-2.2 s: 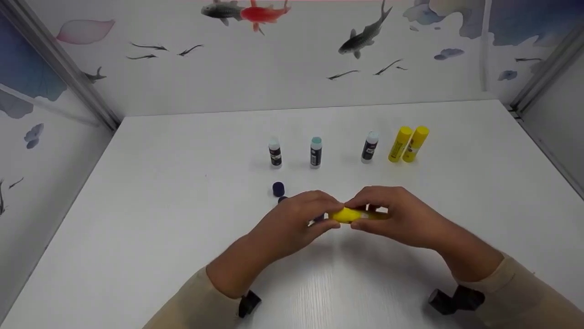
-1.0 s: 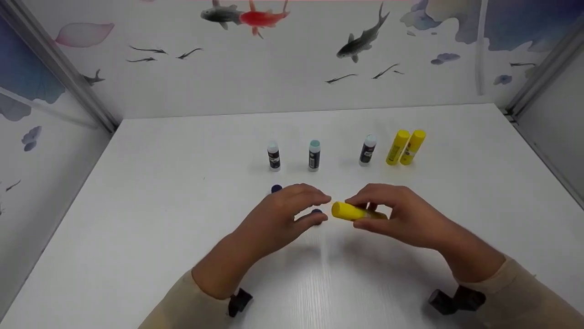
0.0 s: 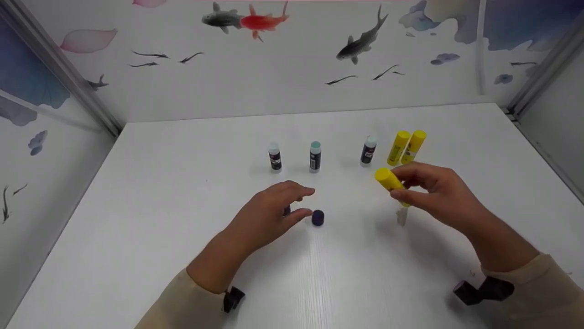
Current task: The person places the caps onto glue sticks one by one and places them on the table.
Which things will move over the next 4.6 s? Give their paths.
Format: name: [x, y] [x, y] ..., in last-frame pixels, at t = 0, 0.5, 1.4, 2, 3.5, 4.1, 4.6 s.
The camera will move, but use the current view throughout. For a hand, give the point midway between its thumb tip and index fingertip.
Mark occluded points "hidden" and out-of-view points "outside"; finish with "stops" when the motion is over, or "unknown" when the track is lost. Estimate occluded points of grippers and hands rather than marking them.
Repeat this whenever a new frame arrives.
yellow glue stick: [394, 186] [420, 168] [438, 158] [445, 155] [429, 150] stops
left hand: [316, 205] [312, 205] [303, 204] [299, 205] [299, 213] stops
right hand: [391, 187] [417, 166] [438, 153] [444, 149] [431, 145] stops

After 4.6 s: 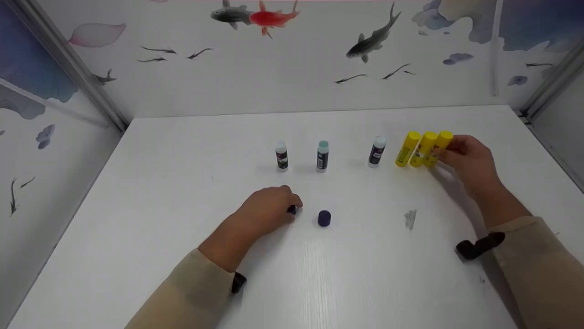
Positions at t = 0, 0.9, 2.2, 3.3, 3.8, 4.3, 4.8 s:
dark blue glue stick cap: [291, 208] [290, 209] [290, 210] [299, 205] [303, 204] [309, 205] [313, 207]
left hand: [301, 214] [298, 214] [299, 214] [308, 210] [312, 209] [319, 209] [323, 212]
right hand: [438, 146] [437, 147] [456, 146] [413, 153] [400, 151] [392, 152] [386, 150]

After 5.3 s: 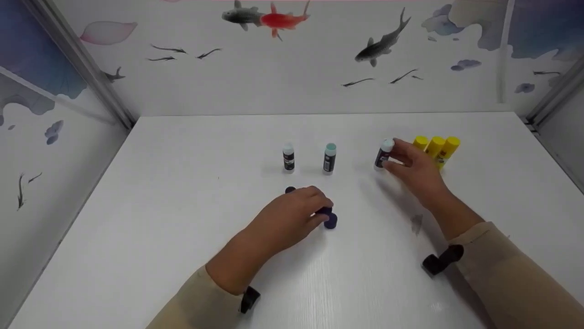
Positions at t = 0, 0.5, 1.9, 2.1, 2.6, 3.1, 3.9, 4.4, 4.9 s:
dark blue glue stick cap: [324, 211] [328, 213] [334, 218] [334, 219] [335, 219] [338, 220] [343, 219] [348, 217] [361, 216]
glue stick with dark purple label: [384, 154] [384, 154] [382, 158] [382, 158] [385, 159] [385, 163] [386, 176] [390, 185] [392, 191]
left hand: [333, 215] [337, 217] [342, 222] [342, 222] [343, 222] [345, 224] [351, 223] [356, 220] [368, 221]
right hand: [388, 152] [385, 152] [383, 156] [382, 156] [385, 157] [385, 161] [384, 176] [388, 184] [388, 190]

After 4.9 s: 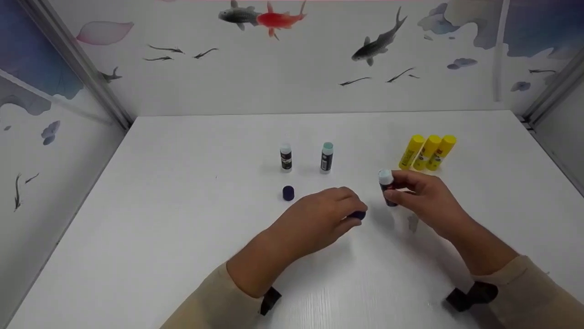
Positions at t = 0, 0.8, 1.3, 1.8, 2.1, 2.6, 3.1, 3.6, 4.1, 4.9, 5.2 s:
dark blue glue stick cap: [358, 215] [358, 214] [358, 212] [358, 207] [360, 210] [361, 213] [363, 215] [364, 218] [366, 221] stops
glue stick with dark purple label: [389, 189] [396, 202] [396, 211] [399, 213] [400, 214] [398, 217] [396, 218] [396, 221] stops
left hand: [365, 219] [366, 219] [366, 217] [366, 213] [367, 215] [368, 217] [369, 220] [371, 223] [372, 225] stops
right hand: [385, 189] [395, 207] [393, 216] [394, 218] [392, 219] [388, 221] [387, 222] [386, 226] [385, 228] stops

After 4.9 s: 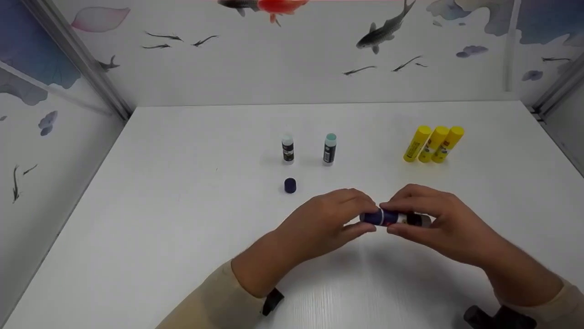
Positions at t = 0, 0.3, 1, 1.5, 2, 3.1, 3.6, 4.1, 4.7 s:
dark blue glue stick cap: [371, 218] [372, 218] [372, 217] [372, 217] [370, 217] [371, 219] [371, 220] [377, 216] [384, 211]

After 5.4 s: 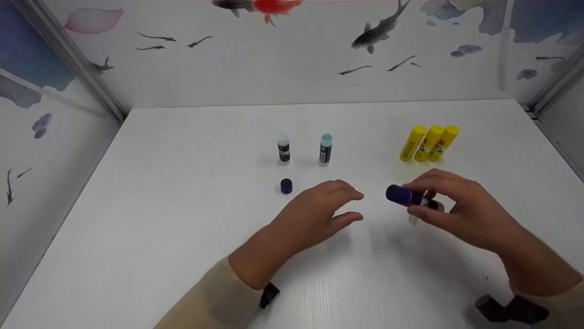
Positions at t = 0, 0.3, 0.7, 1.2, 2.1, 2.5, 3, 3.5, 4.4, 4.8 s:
dark blue glue stick cap: [397, 194] [405, 187] [415, 179] [436, 158] [461, 140] [468, 136] [477, 132] [483, 131] [474, 133] [471, 133]
glue stick with dark purple label: [422, 202] [428, 196] [437, 189] [452, 172] [470, 161] [475, 158] [481, 154] [479, 151] [463, 149] [459, 148]
left hand: [366, 209] [362, 208] [359, 208] [354, 207] [346, 210] [343, 210] [340, 211] [341, 212] stops
right hand: [408, 204] [414, 197] [425, 189] [443, 172] [464, 151] [469, 148] [478, 144] [479, 143] [466, 145] [463, 144]

